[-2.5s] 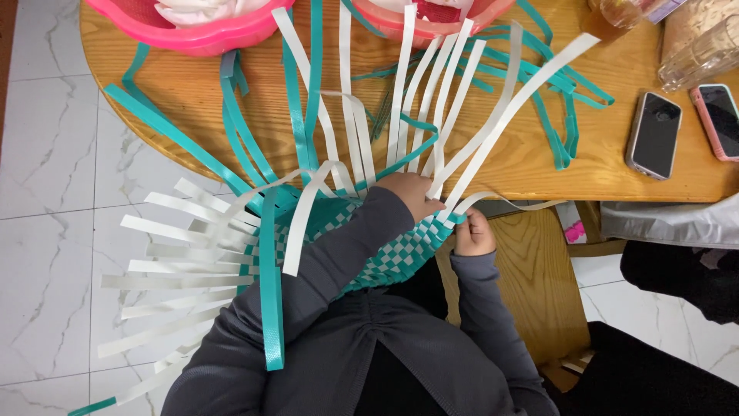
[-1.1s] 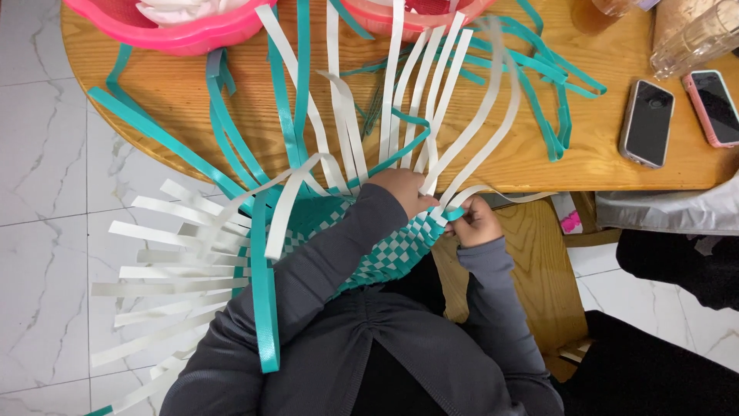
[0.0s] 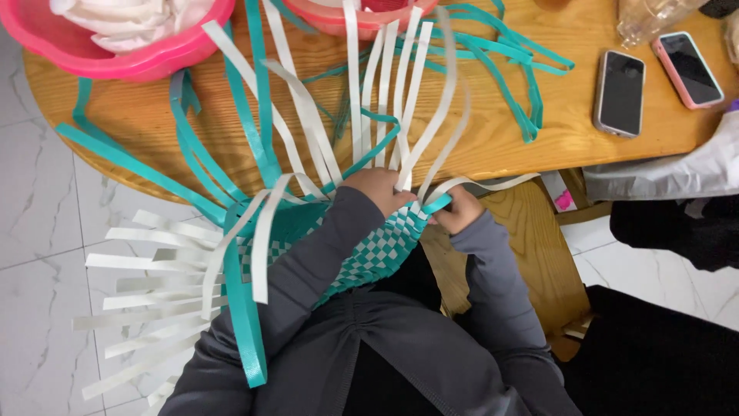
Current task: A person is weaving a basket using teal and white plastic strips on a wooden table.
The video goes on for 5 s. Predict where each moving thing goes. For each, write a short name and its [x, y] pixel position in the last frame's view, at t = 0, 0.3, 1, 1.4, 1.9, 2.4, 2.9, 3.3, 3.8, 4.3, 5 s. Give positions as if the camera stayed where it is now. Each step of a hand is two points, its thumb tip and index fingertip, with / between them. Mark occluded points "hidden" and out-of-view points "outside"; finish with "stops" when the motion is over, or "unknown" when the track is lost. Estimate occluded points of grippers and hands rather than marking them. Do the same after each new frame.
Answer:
teal and white woven basket: [333, 243] [332, 243] [328, 245] [330, 246] [333, 244] [324, 246] [315, 249] [319, 250] [336, 261] [318, 271] [309, 272]
left hand: [410, 191]/[390, 200] [409, 192]/[389, 202] [409, 193]/[389, 201] [408, 192]/[387, 200] [409, 193]/[389, 197] [407, 196]/[391, 196] [408, 201]/[388, 204] [406, 199]/[384, 204] [395, 181]/[370, 185] [317, 181]/[326, 166] [318, 209]/[321, 199]
right hand: [435, 208]/[432, 189] [425, 217]/[431, 188] [428, 226]/[425, 204] [421, 225]/[420, 199] [429, 222]/[435, 207] [422, 229]/[431, 225] [420, 232]/[424, 232] [410, 238]/[421, 211] [410, 231]/[412, 223] [373, 237]/[367, 222] [365, 239]/[355, 223]

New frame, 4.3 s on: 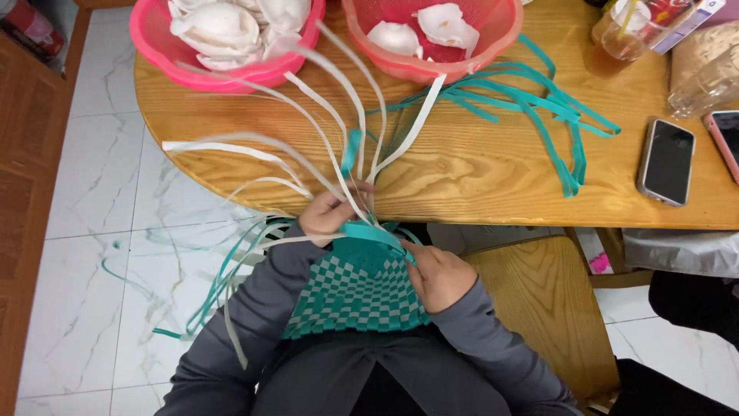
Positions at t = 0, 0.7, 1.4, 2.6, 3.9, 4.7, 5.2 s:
teal and white woven basket: [352, 283] [347, 281] [352, 273] [352, 270] [349, 272] [344, 271] [337, 276]
left hand: [364, 201]/[374, 188] [369, 223]/[373, 215] [405, 234]/[400, 239] [402, 243]/[387, 249] [385, 232]/[361, 229] [369, 222]/[378, 218] [373, 247]/[360, 211]
right hand: [409, 260]/[405, 245] [400, 262]/[393, 244] [402, 266]/[405, 253] [404, 264]/[414, 251] [408, 262]/[415, 254] [414, 259]/[425, 259] [423, 251]/[431, 252]

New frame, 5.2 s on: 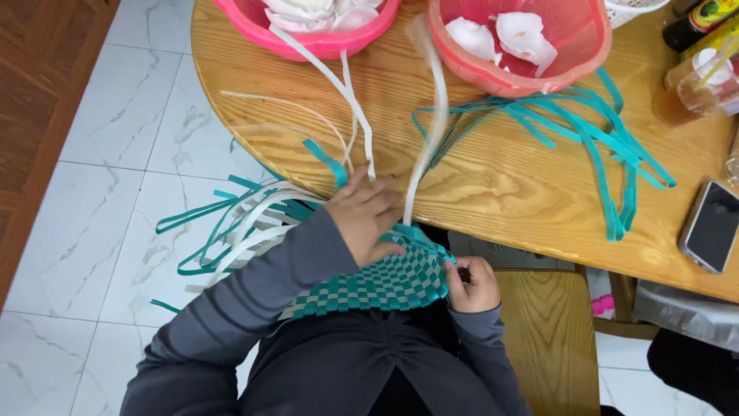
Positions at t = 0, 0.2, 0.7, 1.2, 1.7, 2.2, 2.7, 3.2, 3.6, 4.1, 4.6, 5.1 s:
teal and white woven basket: [360, 269] [363, 267] [358, 264] [359, 265] [365, 277] [382, 275] [367, 271] [368, 269] [373, 266] [377, 265] [381, 266] [384, 264]
left hand: [408, 251]/[402, 211] [409, 231]/[403, 207] [432, 209]/[410, 208] [435, 203]/[425, 213] [388, 226]/[383, 216] [408, 177]/[417, 163] [385, 192]/[377, 193] [395, 206]/[383, 218] [416, 177]/[395, 196] [437, 199]/[430, 199] [462, 211]/[448, 206] [484, 222]/[486, 211]
right hand: [448, 263]/[456, 265] [448, 260]/[456, 258] [438, 225]/[438, 213] [437, 221]/[453, 217] [478, 239]/[511, 238] [486, 240]/[518, 238] [468, 239]/[501, 235] [463, 245]/[504, 228] [483, 223]/[514, 200] [487, 221]/[510, 210] [484, 226]/[509, 218] [497, 224]/[532, 211]

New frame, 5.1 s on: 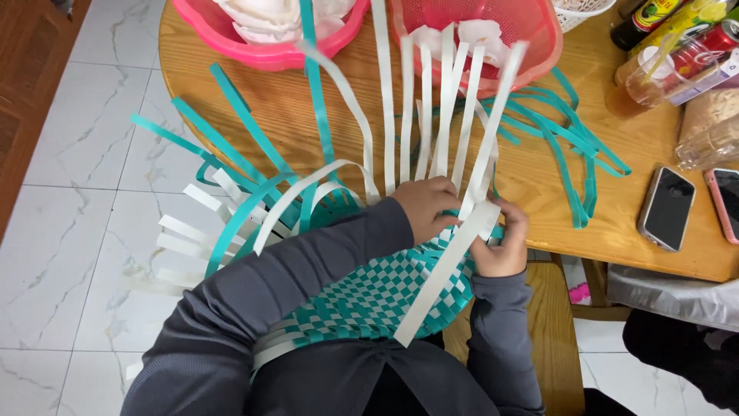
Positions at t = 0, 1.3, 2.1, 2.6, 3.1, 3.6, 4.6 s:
left hand: [459, 218]/[461, 207] [443, 207]/[457, 180] [444, 199]/[463, 184] [451, 212]/[445, 198] [463, 210]/[446, 208] [453, 203]/[445, 210] [431, 201]/[458, 182]
right hand: [472, 220]/[502, 204] [458, 227]/[474, 212] [463, 227]/[480, 215] [463, 227]/[479, 214] [479, 224]/[511, 204] [487, 229]/[461, 228] [446, 228]/[457, 221]

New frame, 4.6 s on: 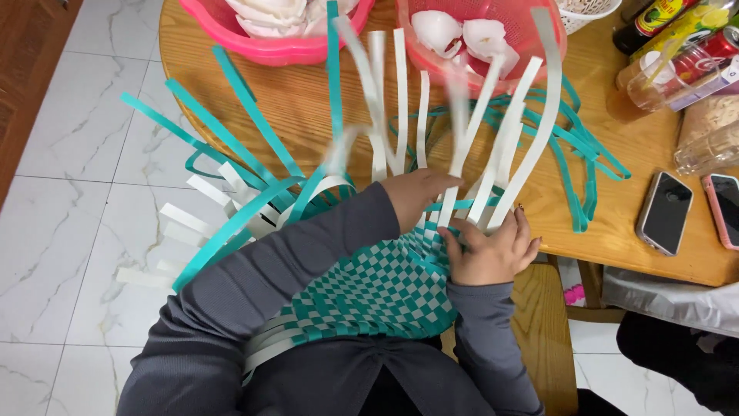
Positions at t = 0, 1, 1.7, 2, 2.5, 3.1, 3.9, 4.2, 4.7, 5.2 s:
left hand: [433, 201]/[460, 182] [433, 211]/[420, 217] [447, 214]/[438, 209] [445, 214]/[440, 210] [445, 217]/[437, 215] [442, 202]/[434, 206] [456, 215]/[433, 221] [459, 219]/[462, 202] [458, 221]/[456, 218] [457, 230]/[455, 229]
right hand: [447, 228]/[459, 222] [453, 224]/[483, 219] [445, 219]/[476, 212] [447, 218]/[480, 215] [457, 212]/[459, 219] [447, 223]/[457, 225] [462, 228]/[469, 236] [468, 232]/[474, 235] [469, 229]/[494, 223] [479, 228]/[491, 232]

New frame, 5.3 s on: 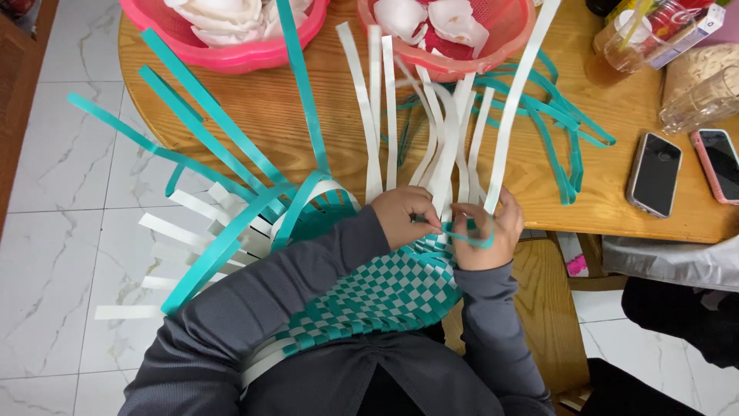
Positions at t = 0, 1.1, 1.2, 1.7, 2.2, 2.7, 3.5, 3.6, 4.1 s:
left hand: [442, 227]/[439, 224] [423, 191]/[419, 191] [426, 193]/[422, 190] [443, 210]/[429, 209] [444, 211]/[447, 200] [449, 216]/[439, 211] [450, 234]/[439, 231] [445, 222]/[435, 229] [448, 203]/[433, 213]
right hand: [463, 212]/[463, 209] [437, 221]/[435, 223] [440, 220]/[436, 225] [456, 211]/[461, 207] [457, 213]/[460, 217] [463, 222]/[502, 195] [468, 213]/[474, 213] [467, 216]/[469, 205] [461, 231]/[463, 229]

